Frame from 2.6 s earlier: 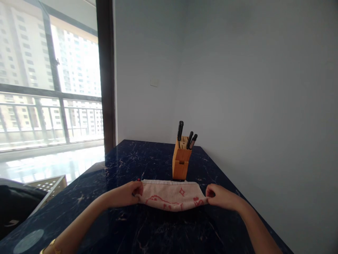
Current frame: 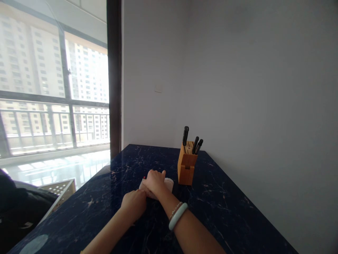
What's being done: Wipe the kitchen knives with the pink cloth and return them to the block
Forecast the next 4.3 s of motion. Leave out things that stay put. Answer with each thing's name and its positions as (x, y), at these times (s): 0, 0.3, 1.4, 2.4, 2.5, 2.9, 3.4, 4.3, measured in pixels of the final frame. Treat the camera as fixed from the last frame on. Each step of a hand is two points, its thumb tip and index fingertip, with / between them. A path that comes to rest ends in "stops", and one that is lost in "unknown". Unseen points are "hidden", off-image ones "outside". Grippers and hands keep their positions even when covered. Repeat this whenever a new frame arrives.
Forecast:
pink patterned cloth: (165, 186) (155, 191) (156, 191) (207, 196) stops
wooden knife block with knives: (186, 164) (186, 164) (186, 164) (186, 164) (186, 164) (189, 163) (199, 166) (200, 166)
left hand: (144, 198)/(147, 202) (138, 185)/(138, 185) (142, 186)/(139, 187) (159, 204)/(154, 217) (159, 204)/(154, 217) (159, 207)/(155, 220) stops
right hand: (145, 179)/(149, 177) (142, 178)/(147, 181) (166, 193)/(171, 196) unknown

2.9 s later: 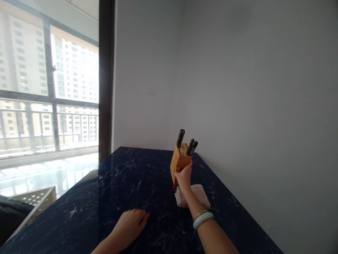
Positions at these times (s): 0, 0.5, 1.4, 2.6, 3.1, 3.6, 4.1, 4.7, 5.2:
wooden knife block with knives: (180, 165) (190, 168) stops
right hand: (177, 170)/(192, 160) (188, 173)/(202, 162) (190, 200)/(184, 197) (164, 230)/(162, 211) stops

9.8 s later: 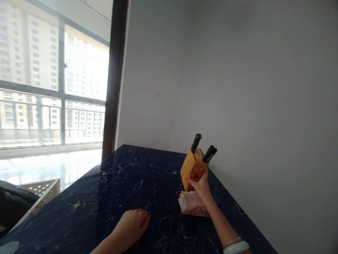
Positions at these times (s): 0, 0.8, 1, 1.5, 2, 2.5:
wooden knife block with knives: (193, 170) (151, 168) (133, 166) (127, 166) (129, 164) (127, 162)
left hand: (150, 213)/(145, 226) (146, 212)/(143, 221) (134, 200)/(134, 206) (117, 195)/(121, 184) (121, 195)/(122, 180) (113, 194)/(113, 175)
right hand: (190, 175)/(205, 164) (148, 175)/(164, 161) (129, 177)/(146, 159) (121, 176)/(141, 161) (120, 173)/(141, 158) (122, 177)/(133, 169)

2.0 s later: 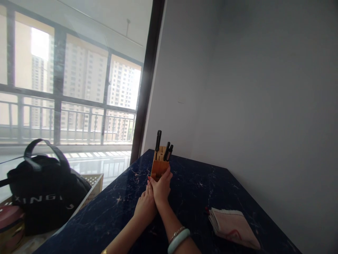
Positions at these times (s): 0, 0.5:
left hand: (153, 198)/(153, 183) (145, 195)/(145, 177)
right hand: (153, 176)/(170, 165) (153, 180)/(162, 174)

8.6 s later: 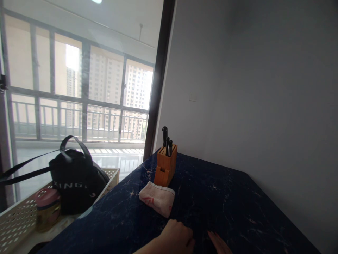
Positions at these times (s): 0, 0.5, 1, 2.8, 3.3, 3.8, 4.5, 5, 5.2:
pink patterned cloth: (157, 198) (157, 198) (157, 198) (213, 224) (217, 226) (214, 218) (216, 222) stops
wooden knife block with knives: (166, 167) (166, 167) (166, 167) (218, 184) (231, 189) stops
left hand: (192, 243)/(187, 242) (192, 243)/(187, 243) (177, 181)/(172, 186) (217, 197)/(209, 185) (229, 204)/(222, 189) (202, 231)/(205, 240) (195, 242)/outside stops

